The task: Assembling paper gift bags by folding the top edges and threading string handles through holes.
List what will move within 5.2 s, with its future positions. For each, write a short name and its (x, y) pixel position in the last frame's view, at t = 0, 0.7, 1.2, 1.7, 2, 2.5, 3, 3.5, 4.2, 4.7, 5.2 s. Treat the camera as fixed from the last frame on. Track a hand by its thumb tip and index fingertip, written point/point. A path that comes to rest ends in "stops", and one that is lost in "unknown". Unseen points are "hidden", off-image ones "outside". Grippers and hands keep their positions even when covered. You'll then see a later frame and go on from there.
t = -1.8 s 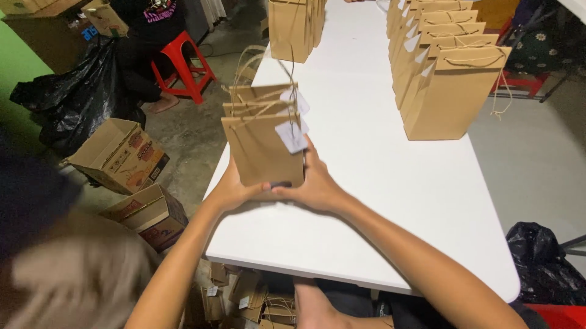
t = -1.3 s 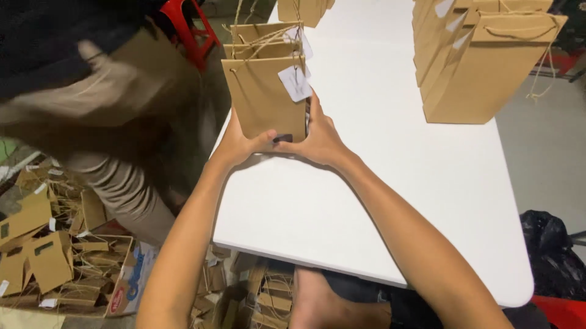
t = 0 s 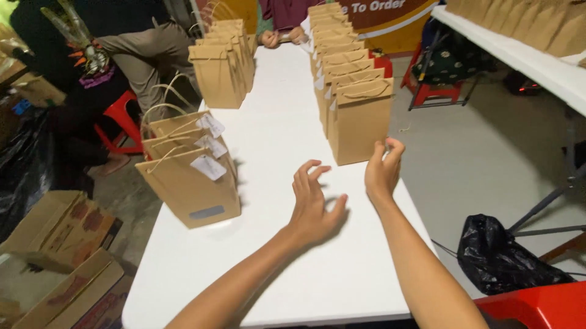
brown paper gift bag with twine and tag: (361, 123) (303, 151) (304, 144) (307, 136) (303, 138) (303, 139) (303, 131) (314, 134) (304, 151) (303, 156) (304, 157)
left hand: (344, 200)/(330, 172) (327, 178)/(289, 148) (282, 165)/(280, 153) (303, 169)/(304, 173) (289, 161)/(296, 165) (289, 163)/(294, 167) (304, 171)/(304, 171) (318, 176)/(288, 146) (289, 159)/(279, 144) (285, 158)/(274, 145) (287, 160)/(271, 146)
right hand: (380, 143)/(387, 143) (329, 162)/(321, 161) (317, 168)/(317, 164) (307, 179)/(318, 176) (319, 167)/(317, 182) (312, 170)/(313, 184) (306, 167)/(302, 168) (304, 178)/(301, 179) (300, 206)/(290, 204) (247, 262)/(245, 252) (269, 228)/(263, 223)

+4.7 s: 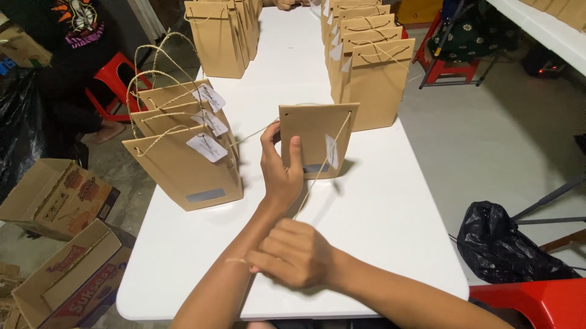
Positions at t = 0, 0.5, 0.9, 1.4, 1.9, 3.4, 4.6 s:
brown paper gift bag with twine and tag: (316, 140) (316, 141) (318, 138) (329, 143) (328, 143) (347, 157) (342, 156)
left hand: (294, 140)/(282, 124) (296, 143)/(278, 125) (291, 138)/(284, 129) (295, 140)/(294, 131) (292, 140)/(290, 126) (313, 154)/(309, 130) (313, 148)/(309, 142)
right hand: (250, 263)/(247, 252) (276, 225)/(268, 218) (313, 178)/(307, 174) (327, 145)/(330, 133) (305, 126)/(305, 129) (328, 133)/(329, 128) (329, 140)/(325, 136)

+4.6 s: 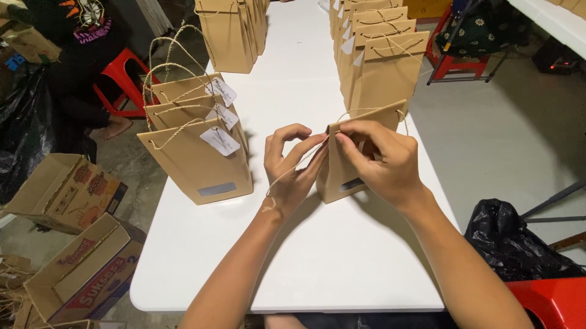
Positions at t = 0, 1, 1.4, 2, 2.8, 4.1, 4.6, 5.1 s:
brown paper gift bag with twine and tag: (357, 151) (361, 153) (377, 146) (381, 145) (384, 143) (391, 128) (403, 137) (392, 128)
left hand: (327, 142)/(324, 136) (321, 141)/(319, 136) (273, 133)/(287, 133) (255, 133)/(264, 132) (278, 137)/(278, 134) (294, 133)/(298, 132) (304, 148)/(309, 147) (308, 148)/(313, 153)
right hand: (345, 134)/(341, 130) (341, 134)/(344, 122) (350, 123)/(359, 113) (357, 118)/(365, 107) (358, 119)/(364, 107) (334, 137)/(333, 136) (315, 161)/(302, 145) (322, 152)/(320, 150)

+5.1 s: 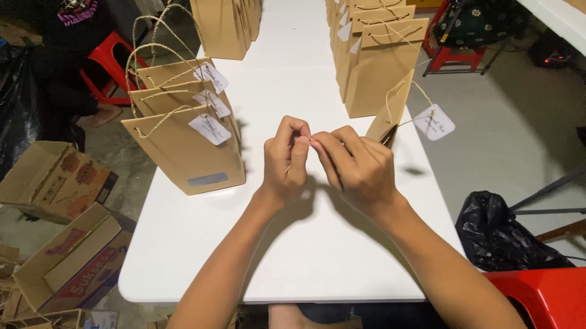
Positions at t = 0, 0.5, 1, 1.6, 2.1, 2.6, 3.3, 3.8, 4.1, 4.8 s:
brown paper gift bag with twine and tag: (390, 117) (394, 116) (399, 115) (397, 112) (399, 116) (398, 117) (407, 120) (408, 124) (404, 125) (389, 130)
left hand: (303, 137)/(308, 142) (307, 124)/(314, 127) (309, 119)/(313, 117) (313, 125)/(319, 125) (313, 121)/(329, 121) (323, 129)/(340, 132) (313, 137)/(317, 144) (311, 119)/(314, 125) (309, 126)/(313, 138) (317, 143)/(313, 148)
right hand: (317, 141)/(316, 139) (326, 130)/(327, 130) (325, 131)/(325, 121) (328, 129)/(330, 130) (326, 133)/(321, 134) (332, 129)/(322, 131) (332, 133)/(327, 134) (320, 140)/(322, 145) (319, 139)/(321, 137) (316, 144)/(314, 146)

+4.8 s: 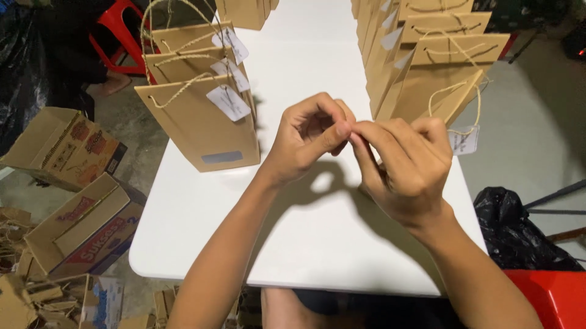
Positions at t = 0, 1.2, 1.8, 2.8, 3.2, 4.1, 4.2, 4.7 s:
brown paper gift bag with twine and tag: (440, 114) (447, 112) (446, 113) (439, 146) (435, 143) (441, 141) (439, 143) (409, 154)
left hand: (352, 125)/(346, 130) (353, 108)/(351, 107) (358, 112)/(361, 112) (323, 101)/(347, 120) (355, 117)/(357, 115) (351, 123)/(345, 137) (346, 124)/(342, 140) (346, 144)/(342, 86)
right hand: (351, 125)/(348, 128) (368, 108)/(360, 120) (365, 104)/(359, 114) (392, 93)/(393, 102) (370, 108)/(369, 113) (386, 100)/(384, 109) (379, 104)/(381, 111) (456, 94)/(415, 91)

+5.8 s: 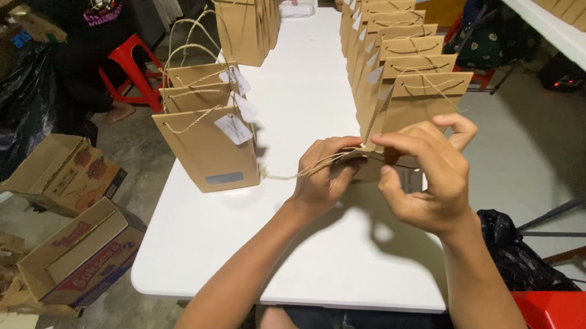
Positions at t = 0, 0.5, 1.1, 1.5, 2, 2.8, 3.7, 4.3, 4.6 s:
brown paper gift bag with twine and tag: (375, 164) (353, 152) (367, 159) (371, 161) (376, 164) (329, 169) (213, 196) stops
brown paper gift bag with twine and tag: (421, 108) (421, 108) (421, 108) (421, 108) (421, 108) (421, 108) (423, 115) (390, 173) (376, 197)
left hand: (354, 160)/(358, 143) (338, 146)/(343, 138) (346, 149)/(333, 121) (355, 155)/(340, 139) (360, 154)/(347, 141) (307, 146)/(282, 132) (189, 205)/(150, 213) (379, 265)/(350, 241) (386, 180)/(353, 133)
right hand: (388, 162)/(376, 144) (404, 151)/(378, 145) (490, 124)/(474, 154) (521, 120)/(492, 148) (535, 118)/(500, 139) (552, 152)/(546, 116) (384, 134)/(464, 112) (343, 203)/(426, 164) (354, 237)/(381, 215)

